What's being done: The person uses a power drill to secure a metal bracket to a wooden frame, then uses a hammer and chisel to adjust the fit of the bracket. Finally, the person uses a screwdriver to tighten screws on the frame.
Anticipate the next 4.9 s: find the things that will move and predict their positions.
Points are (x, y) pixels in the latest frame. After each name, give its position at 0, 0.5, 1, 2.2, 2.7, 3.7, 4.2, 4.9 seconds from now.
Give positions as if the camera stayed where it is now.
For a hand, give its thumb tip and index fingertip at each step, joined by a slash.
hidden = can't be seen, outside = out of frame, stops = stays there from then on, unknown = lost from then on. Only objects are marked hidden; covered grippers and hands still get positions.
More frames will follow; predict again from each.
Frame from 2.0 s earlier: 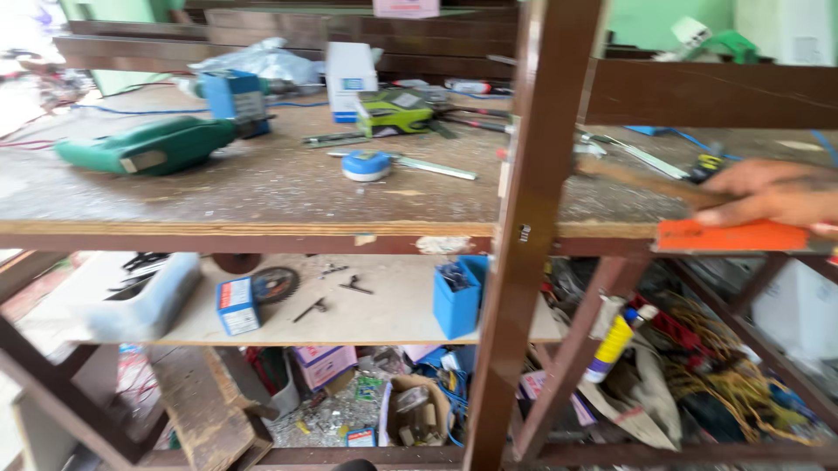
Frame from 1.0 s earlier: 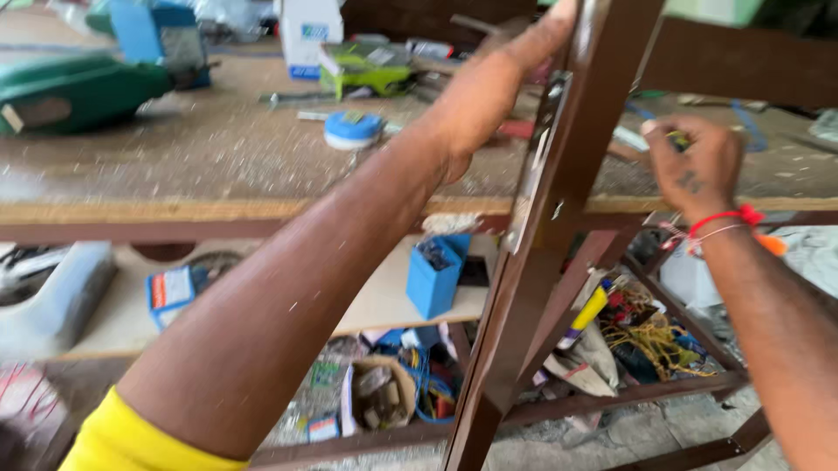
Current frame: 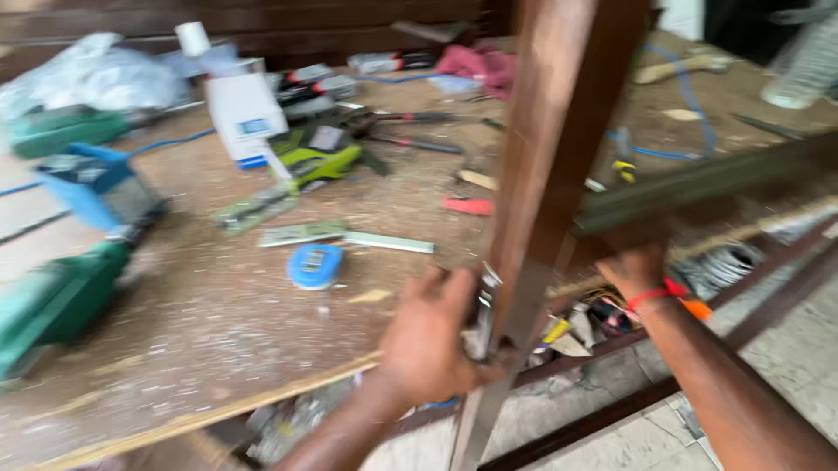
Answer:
brown door frame: (530, 249) (644, 242) (616, 206) outside outside (472, 226) (472, 219) (513, 196)
thin metal hand file: hidden hidden hidden hidden hidden hidden outside (497, 450)
left hand: (501, 362)/(472, 283) (551, 369)/(519, 301) (538, 378)/(506, 305) (480, 214)/(472, 207) (366, 104)/(368, 96) unknown
right hand: (585, 231)/(586, 216) (673, 434)/(680, 403) unknown

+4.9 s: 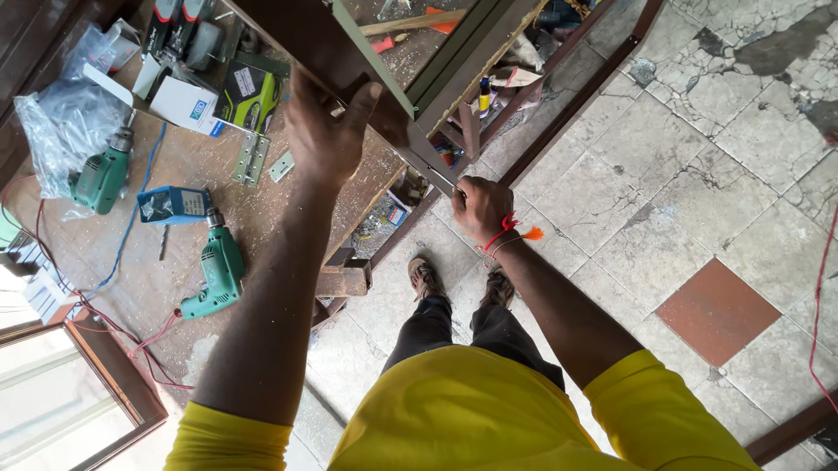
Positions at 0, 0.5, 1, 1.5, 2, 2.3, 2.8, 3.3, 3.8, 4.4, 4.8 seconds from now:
thin metal hand file: (445, 182) (438, 178) (435, 177) (433, 170) (433, 171) (436, 174) (432, 170) (423, 176) (432, 179) (438, 185) (436, 177)
left hand: (375, 85)/(330, 52) (379, 82)/(330, 50) (379, 82)/(333, 53) (379, 82)/(326, 44) (380, 83)/(326, 47) (380, 83)/(327, 49) (377, 83)/(326, 50) (364, 89)/(306, 48) (368, 91)/(312, 52) (371, 90)/(311, 53) (376, 89)/(325, 58)
right hand: (455, 190)/(464, 194) (450, 186)/(458, 190) (438, 172)/(442, 181) (432, 179)/(447, 180) (436, 179)/(445, 178) (438, 170)/(444, 186) (431, 180)/(440, 188) (423, 176)/(424, 189) (437, 186)/(446, 194) (449, 194)/(458, 202) (444, 188)/(453, 194)

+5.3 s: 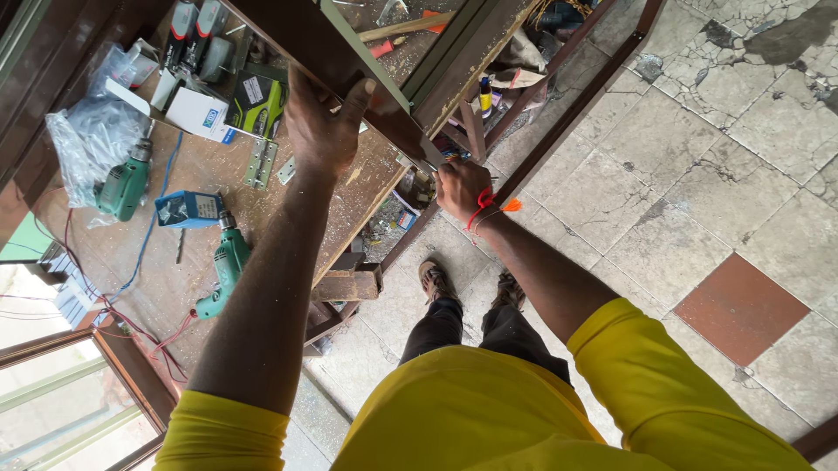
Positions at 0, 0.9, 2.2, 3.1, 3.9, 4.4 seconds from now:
left hand: (373, 82)/(325, 56) (374, 76)/(322, 47) (411, 141)/(362, 105) (323, 21)/(291, 17) (325, 26)/(290, 18) (328, 22)/(292, 11)

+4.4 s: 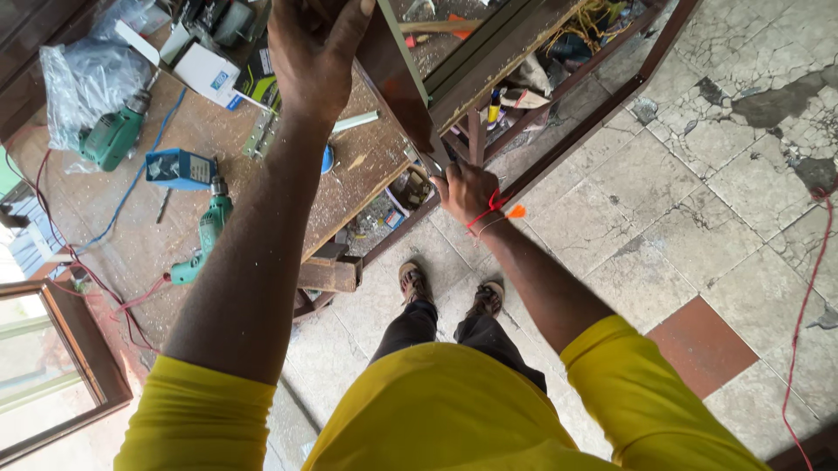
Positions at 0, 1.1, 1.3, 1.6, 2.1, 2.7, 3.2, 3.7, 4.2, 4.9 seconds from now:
left hand: (367, 4)/outside (366, 5)/outside (366, 6)/outside (368, 2)/outside (366, 3)/outside (371, 3)/(336, 4) (371, 6)/outside (369, 0)/(333, 0) (369, 7)/outside (369, 10)/(339, 7)
right hand: (435, 176)/(450, 178) (441, 171)/(439, 182) (442, 178)/(446, 175) (441, 173)/(448, 178) (442, 169)/(454, 176) (436, 174)/(445, 185) (446, 162)/(451, 180) (445, 159)/(448, 177) (445, 161)/(443, 181) (441, 166)/(446, 180)

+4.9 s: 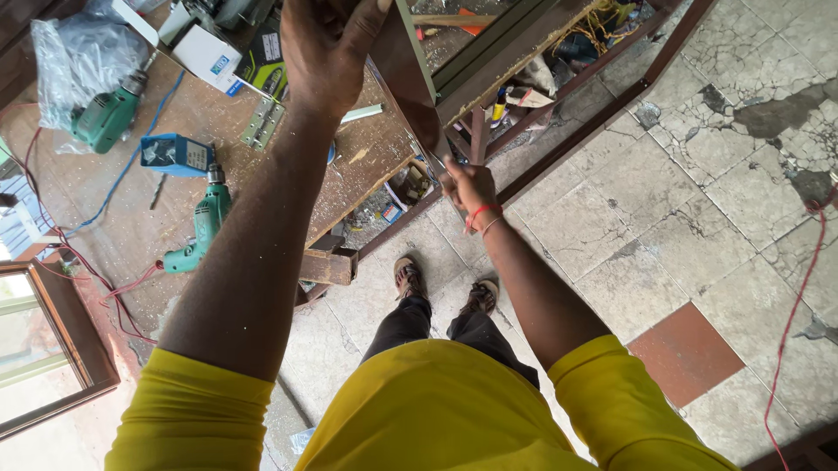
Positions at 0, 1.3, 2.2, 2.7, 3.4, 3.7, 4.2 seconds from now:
green power drill with silver bit: (107, 116) (107, 116) (106, 110) (17, 116) (312, 292) (446, 316) (493, 271)
brown door frame: (416, 105) (434, 96) (411, 110) stops
thin metal hand file: (444, 164) (403, 191) hidden hidden hidden hidden hidden
left hand: (381, 3)/outside outside (148, 118)/(130, 89) (52, 120)/(21, 98) (292, 272)/(288, 268) (415, 261)/(428, 265) (485, 208)/(495, 222)
right hand: (443, 165)/(448, 179) (408, 185)/(416, 199) (474, 235)/(484, 237) (448, 230)/(455, 236) (368, 381)/(338, 271) (466, 366)/(465, 281) (502, 287)/(480, 268)

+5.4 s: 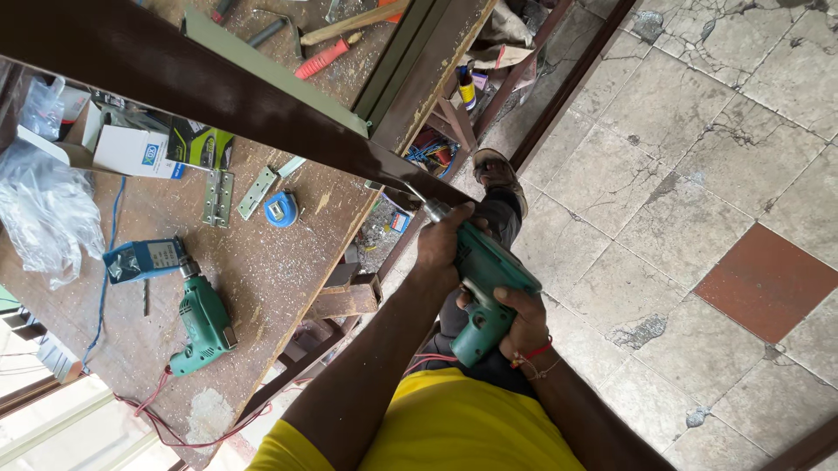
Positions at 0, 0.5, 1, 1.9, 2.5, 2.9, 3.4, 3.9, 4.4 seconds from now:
left hand: (470, 207)/(476, 217) (474, 206)/(477, 217) (492, 214)/(494, 228) (481, 212)/(479, 228) (470, 209)/(470, 220) stops
right hand: (502, 292)/(477, 271) (501, 292)/(481, 270) (523, 310)/(489, 276) (504, 321)/(492, 279) (502, 302)/(484, 275) (499, 298)/(484, 271) (497, 294)/(488, 255) stops

